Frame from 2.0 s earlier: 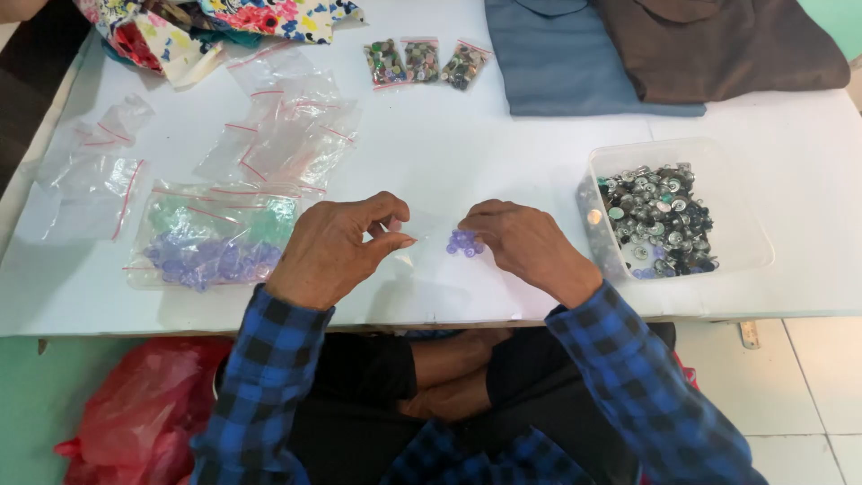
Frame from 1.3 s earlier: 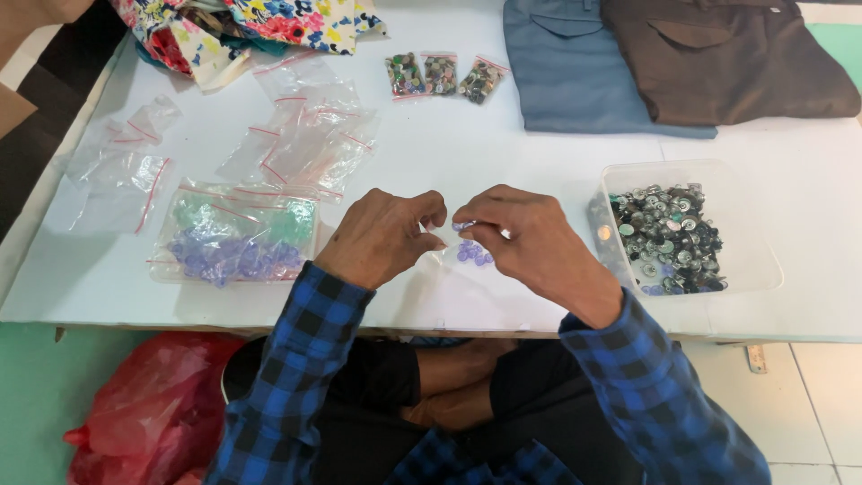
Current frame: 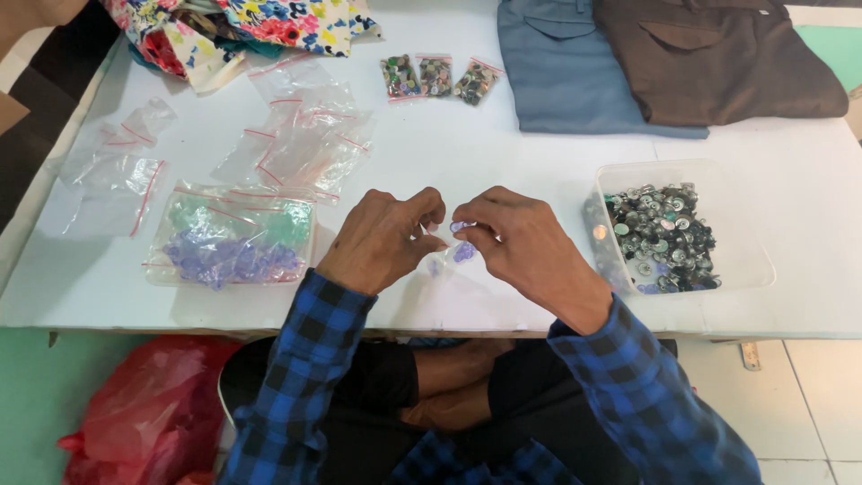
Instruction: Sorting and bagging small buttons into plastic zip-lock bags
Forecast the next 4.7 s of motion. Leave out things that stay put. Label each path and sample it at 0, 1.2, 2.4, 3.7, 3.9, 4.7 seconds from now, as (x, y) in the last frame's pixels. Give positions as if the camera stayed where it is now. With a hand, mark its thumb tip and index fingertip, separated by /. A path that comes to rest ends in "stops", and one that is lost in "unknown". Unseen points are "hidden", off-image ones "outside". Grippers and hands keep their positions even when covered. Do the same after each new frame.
small clear zip-lock bag: (436, 251) (430, 250) (432, 247) (438, 237) (440, 231) (422, 233)
small bunch of translucent purple buttons: (463, 252) (463, 252) (473, 221) (437, 257) (437, 250) (420, 254)
left hand: (437, 242)/(436, 220) (425, 243)/(424, 223) (427, 243)/(424, 221) (440, 232)/(422, 219) (458, 222)/(430, 187) (428, 199)/(417, 183)
right hand: (464, 225)/(450, 216) (473, 223)/(462, 213) (475, 221)/(461, 211) (441, 247)/(446, 174) (452, 223)/(451, 170) (429, 205)/(428, 198)

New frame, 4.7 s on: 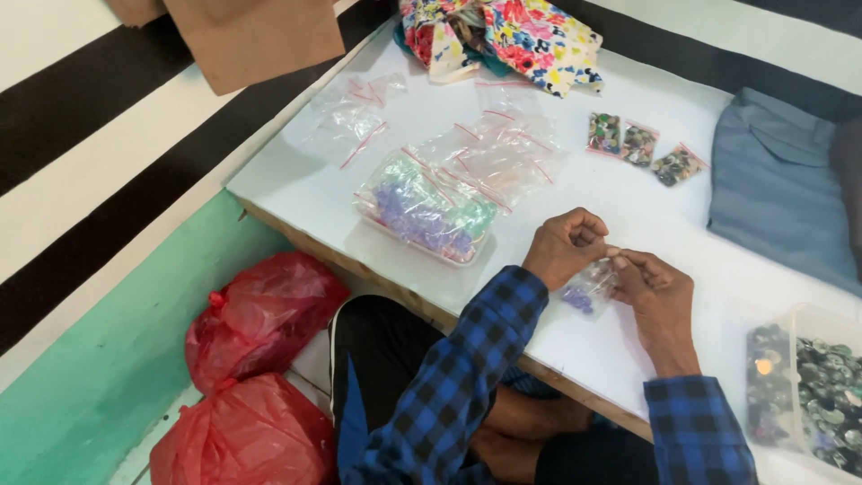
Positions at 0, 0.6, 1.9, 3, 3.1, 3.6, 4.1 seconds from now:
small clear zip-lock bag: (590, 280) (419, 180) hidden hidden hidden hidden hidden
pile of zip-lock bags of purple buttons: (423, 212) (423, 212) (418, 208) (407, 203) stops
left hand: (611, 253)/(606, 234) (404, 237)/(360, 207) (446, 243)/(401, 200) (394, 191)/(388, 168) (393, 189)/(389, 167) (390, 185)/(390, 164) (406, 192)/(393, 165)
right hand: (615, 260)/(614, 252) (457, 157)/(450, 155) (426, 191)/(420, 174) (419, 215)/(420, 167) (442, 203)/(441, 155) (446, 205)/(459, 173) (446, 212)/(458, 175)

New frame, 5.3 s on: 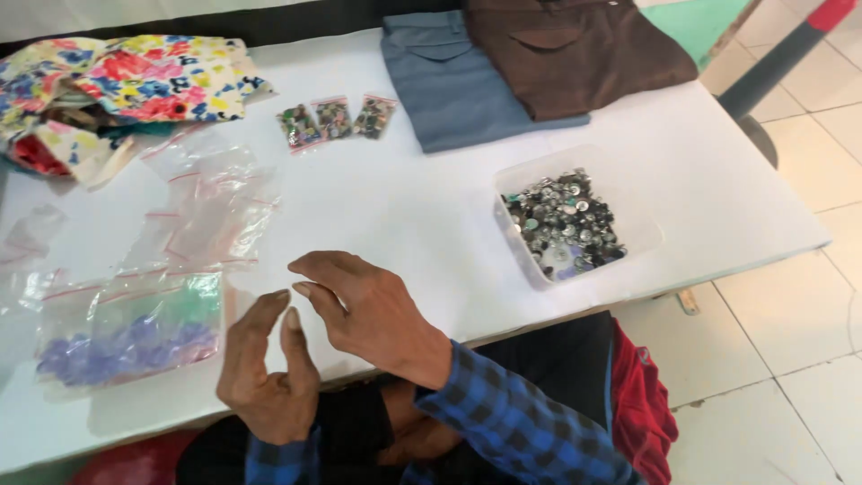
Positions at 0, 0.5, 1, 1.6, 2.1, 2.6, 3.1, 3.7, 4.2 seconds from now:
left hand: (286, 312)/(281, 297) (539, 236)/(547, 224) (530, 234)/(539, 229) (532, 242)/(538, 245) (534, 234)/(556, 218) (538, 237)/(554, 228) (538, 247)/(534, 252) (559, 263)/(555, 253) (562, 234)/(562, 229)
right hand: (306, 285)/(293, 268) (568, 211)/(548, 210) (579, 237)/(554, 227) (599, 242)/(569, 248) (571, 237)/(557, 239) (586, 227)/(576, 229) (580, 249)/(586, 248) (587, 205)/(579, 207) (586, 200)/(580, 195)

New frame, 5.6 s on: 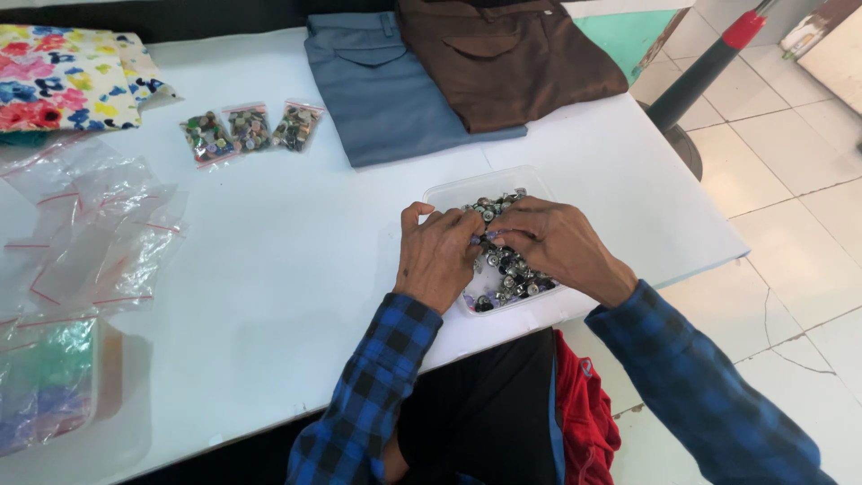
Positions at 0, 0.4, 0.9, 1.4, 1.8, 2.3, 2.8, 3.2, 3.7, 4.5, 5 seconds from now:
three translucent purple buttons: (482, 238) (483, 237) (354, 283) (317, 312) (321, 310) (323, 320) (326, 326) stops
left hand: (476, 249)/(475, 238) (481, 247)/(477, 237) (359, 292)/(348, 287) (317, 323)/(316, 315) (311, 323)/(313, 314) (314, 334)/(319, 321) (318, 338)/(320, 324) (318, 338)/(319, 325) (317, 344)/(316, 319) (469, 247)/(478, 230) (483, 240)/(482, 237)
right hand: (496, 233)/(487, 231) (499, 236)/(488, 234) (363, 291)/(355, 285) (328, 318)/(315, 315) (333, 325)/(312, 297) (331, 334)/(308, 309) (325, 340)/(309, 309) (324, 343)/(306, 309) (326, 348)/(311, 311) (498, 240)/(499, 244) (496, 236)/(483, 249)

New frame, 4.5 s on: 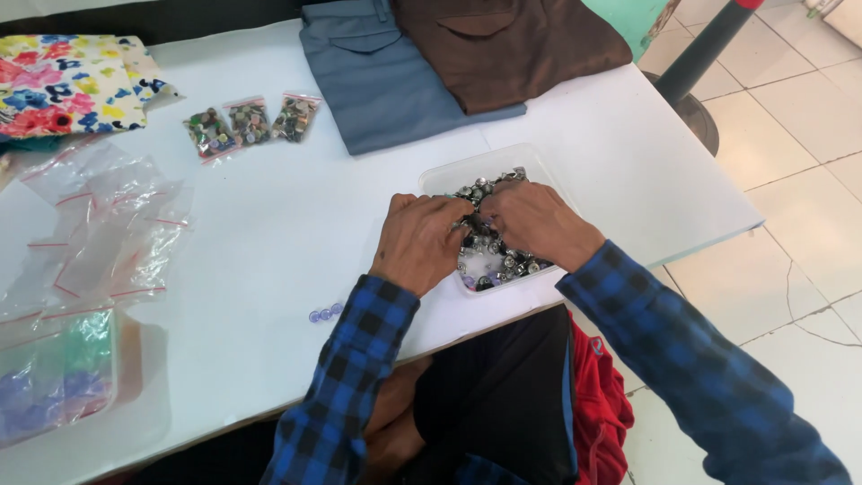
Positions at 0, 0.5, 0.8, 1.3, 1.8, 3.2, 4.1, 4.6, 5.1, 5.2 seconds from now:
pair of translucent purple buttons: hidden hidden hidden hidden hidden hidden (473, 208) (391, 259) (323, 336) (321, 335)
left hand: (463, 230)/(471, 212) (476, 223)/(475, 219) (473, 215)/(476, 207) (480, 209)/(481, 201) (470, 210)/(471, 197) (464, 205)/(460, 194) (470, 212)/(463, 209) (390, 270)/(384, 279) (324, 341)/(318, 329) (323, 342)/(317, 327)
right hand: (494, 222)/(495, 227) (488, 218)/(477, 232) (543, 247)/(517, 256) (512, 241)/(468, 255) (524, 235)/(483, 239) (468, 251)/(462, 259) (484, 206)/(473, 198) (398, 258)/(388, 250) (338, 334)/(326, 326) (337, 335)/(323, 321)

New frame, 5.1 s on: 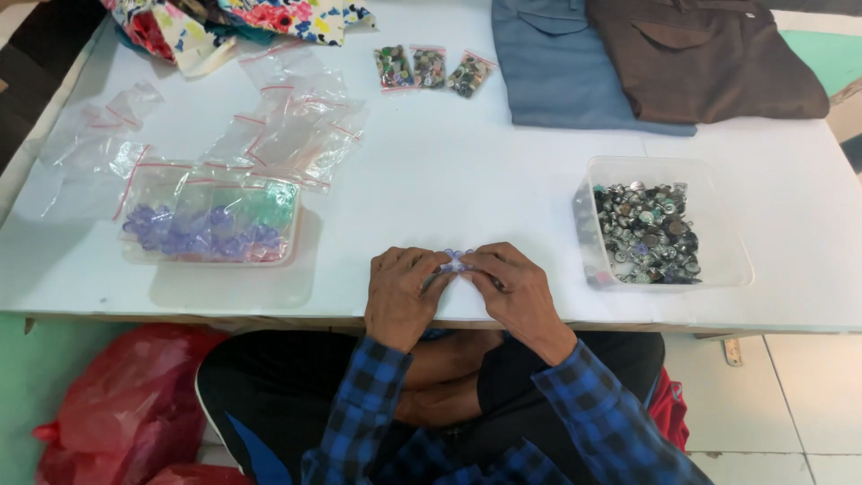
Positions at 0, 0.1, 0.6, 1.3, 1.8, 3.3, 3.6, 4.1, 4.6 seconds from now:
pair of translucent purple buttons: (454, 267) (454, 265) (462, 267) (461, 265) (459, 262) (469, 240) (471, 240) stops
left hand: (450, 272)/(449, 261) (450, 273)/(449, 258) (447, 273)/(445, 246) (450, 271)/(456, 243) (450, 271)/(452, 241) (447, 263)/(453, 246) (450, 260)/(453, 242) (464, 270)/(450, 227) (635, 250)/(643, 245)
right hand: (469, 269)/(462, 258) (469, 270)/(461, 253) (469, 272)/(466, 238) (468, 273)/(463, 242) (469, 270)/(461, 242) (462, 263)/(465, 227) (464, 256)/(471, 223) (484, 260)/(489, 231) (659, 251)/(654, 255)

